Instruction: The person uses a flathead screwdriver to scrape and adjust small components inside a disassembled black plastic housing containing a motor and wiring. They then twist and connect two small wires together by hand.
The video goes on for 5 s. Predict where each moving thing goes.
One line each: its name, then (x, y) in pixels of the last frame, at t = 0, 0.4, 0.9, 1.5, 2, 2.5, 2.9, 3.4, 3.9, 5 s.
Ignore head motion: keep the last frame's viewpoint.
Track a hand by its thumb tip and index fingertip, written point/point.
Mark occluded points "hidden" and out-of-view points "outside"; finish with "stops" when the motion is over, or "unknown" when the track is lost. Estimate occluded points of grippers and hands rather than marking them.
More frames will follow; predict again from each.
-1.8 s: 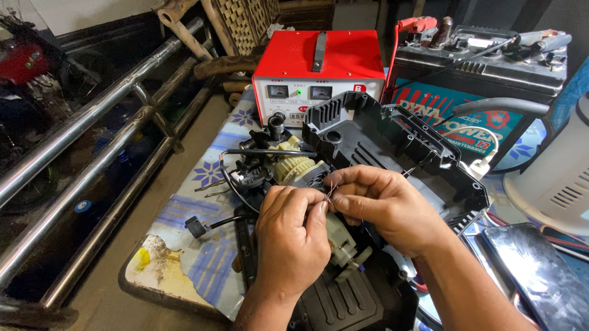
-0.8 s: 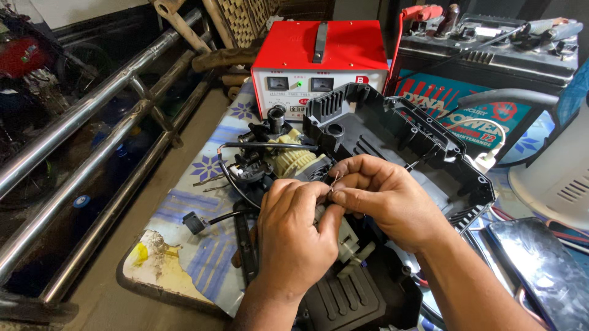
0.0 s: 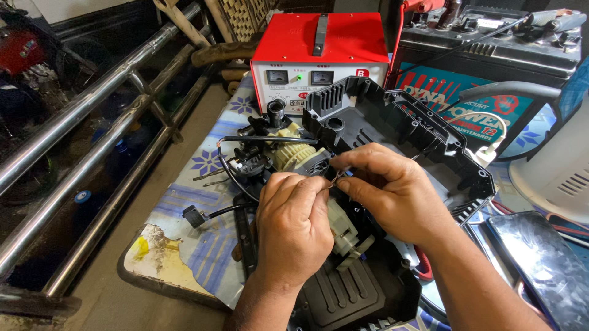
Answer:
left hand: (326, 191)/(326, 182) (323, 191)/(325, 182) (323, 191)/(327, 187) (342, 195)/(332, 181) (327, 186)/(327, 183) (328, 192)/(328, 183) (335, 194)/(329, 186) (335, 196)/(332, 189) (328, 194)/(327, 191) (328, 194)/(326, 188)
right hand: (341, 186)/(336, 166) (345, 185)/(340, 181) (345, 178)/(347, 200) (345, 176)/(343, 194) (350, 177)/(346, 178) (340, 176)/(338, 177) (341, 172)/(339, 177) (339, 177)/(338, 187) (342, 193)/(336, 180) (340, 180)/(333, 168)

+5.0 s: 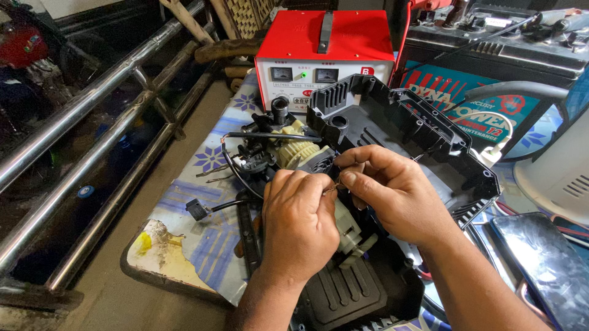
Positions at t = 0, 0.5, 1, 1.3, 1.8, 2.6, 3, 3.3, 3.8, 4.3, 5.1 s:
right hand: (344, 177)/(337, 165) (347, 183)/(343, 165) (355, 182)/(342, 172) (347, 194)/(340, 181) (346, 180)/(341, 193) (343, 186)/(337, 173) (345, 187)/(341, 184) (347, 186)/(341, 174) (343, 193)/(339, 182) (343, 181)/(342, 183) (342, 179)/(339, 180)

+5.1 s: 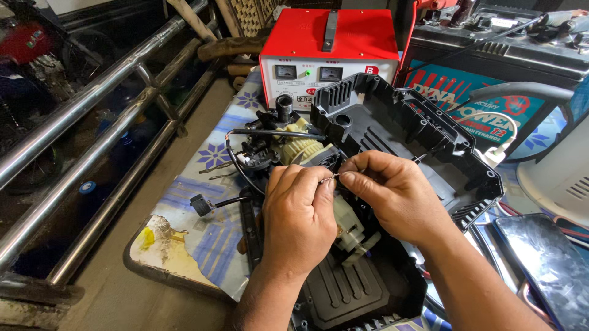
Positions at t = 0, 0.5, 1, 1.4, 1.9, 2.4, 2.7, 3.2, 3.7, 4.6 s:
thin wires with stripped ends: (334, 176) (334, 180) (338, 173) (341, 171) (348, 173) (348, 172) (345, 172) (343, 168) (346, 169) (346, 176)
left hand: (331, 181)/(331, 176) (332, 183)/(330, 176) (337, 176)/(333, 174) (338, 175)/(335, 174) (352, 180)/(344, 180) (352, 178)/(341, 180) (344, 173)/(335, 174) (343, 170)/(334, 171) (344, 170)/(342, 167) (347, 185)/(344, 176)

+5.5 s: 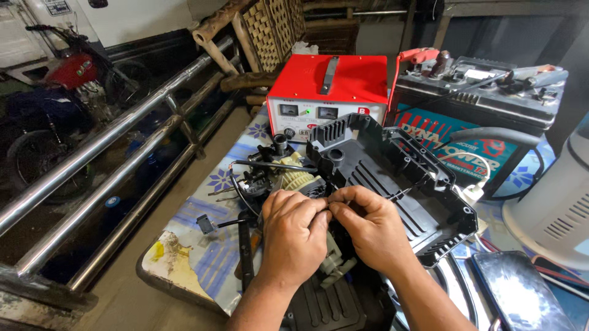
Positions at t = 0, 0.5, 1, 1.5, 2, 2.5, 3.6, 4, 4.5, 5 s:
right hand: (334, 208)/(330, 205) (337, 209)/(333, 207) (334, 208)/(331, 204) (336, 212)/(333, 204) (336, 209)/(339, 207) (336, 201)/(337, 212) (341, 211)/(338, 204) (339, 206)/(336, 218) (339, 218)/(333, 207) (337, 211)/(341, 210)

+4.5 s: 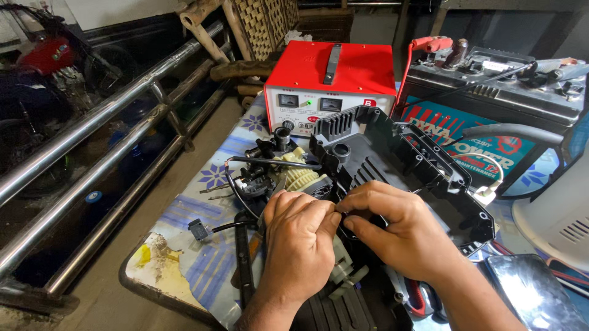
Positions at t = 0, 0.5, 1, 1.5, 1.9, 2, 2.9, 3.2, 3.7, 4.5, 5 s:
thin wires with stripped ends: (342, 212) (339, 212) (340, 213) (338, 210) (334, 208) (335, 209) (330, 208) (330, 211) (339, 208) (350, 227) (340, 200)
left hand: (335, 213)/(334, 212) (337, 218)/(336, 213) (339, 219)/(335, 219) (333, 213)/(330, 210) (321, 212)/(327, 203) (327, 212)/(326, 204) (327, 214)/(326, 206) (328, 215)/(327, 208) (332, 214)/(329, 209) (345, 232)/(342, 229) (335, 205)/(334, 200)
right hand: (351, 223)/(344, 211) (347, 214)/(351, 213) (348, 216)/(350, 214) (348, 212)/(352, 224) (344, 215)/(344, 206) (346, 221)/(343, 205) (337, 208)/(338, 212) (339, 214)/(341, 208) (352, 225)/(356, 202) (365, 290)/(368, 255) (371, 250)/(372, 226)

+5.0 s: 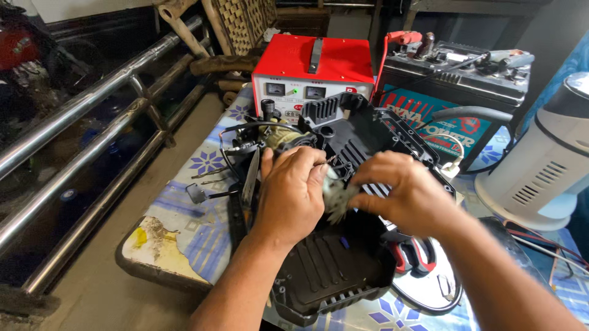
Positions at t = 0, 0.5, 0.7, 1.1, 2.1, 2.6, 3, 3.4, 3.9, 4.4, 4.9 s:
thin wires with stripped ends: (329, 162) (338, 164) (340, 166) (333, 185) (336, 173) (337, 174) (336, 173) (339, 172) (339, 164) stops
small blue wire sleeve: (345, 243) (345, 243) (345, 243) hidden hidden hidden hidden hidden (358, 149) (341, 158) (354, 158)
left hand: (324, 167)/(323, 163) (334, 168)/(330, 167) (337, 172)/(333, 166) (328, 188)/(324, 182) (332, 178)/(331, 176) (334, 177)/(331, 176) (334, 178)/(331, 176) (336, 176)/(333, 174) (334, 168)/(330, 165) stops
right hand: (355, 207)/(355, 187) (366, 199)/(365, 183) (369, 213)/(381, 197) (357, 261)/(345, 250) (362, 267)/(363, 269) (363, 271)/(361, 269) (357, 263)/(356, 267) (353, 267)/(347, 256) (360, 153)/(354, 146) (353, 155)/(343, 153) (366, 158)/(352, 151)

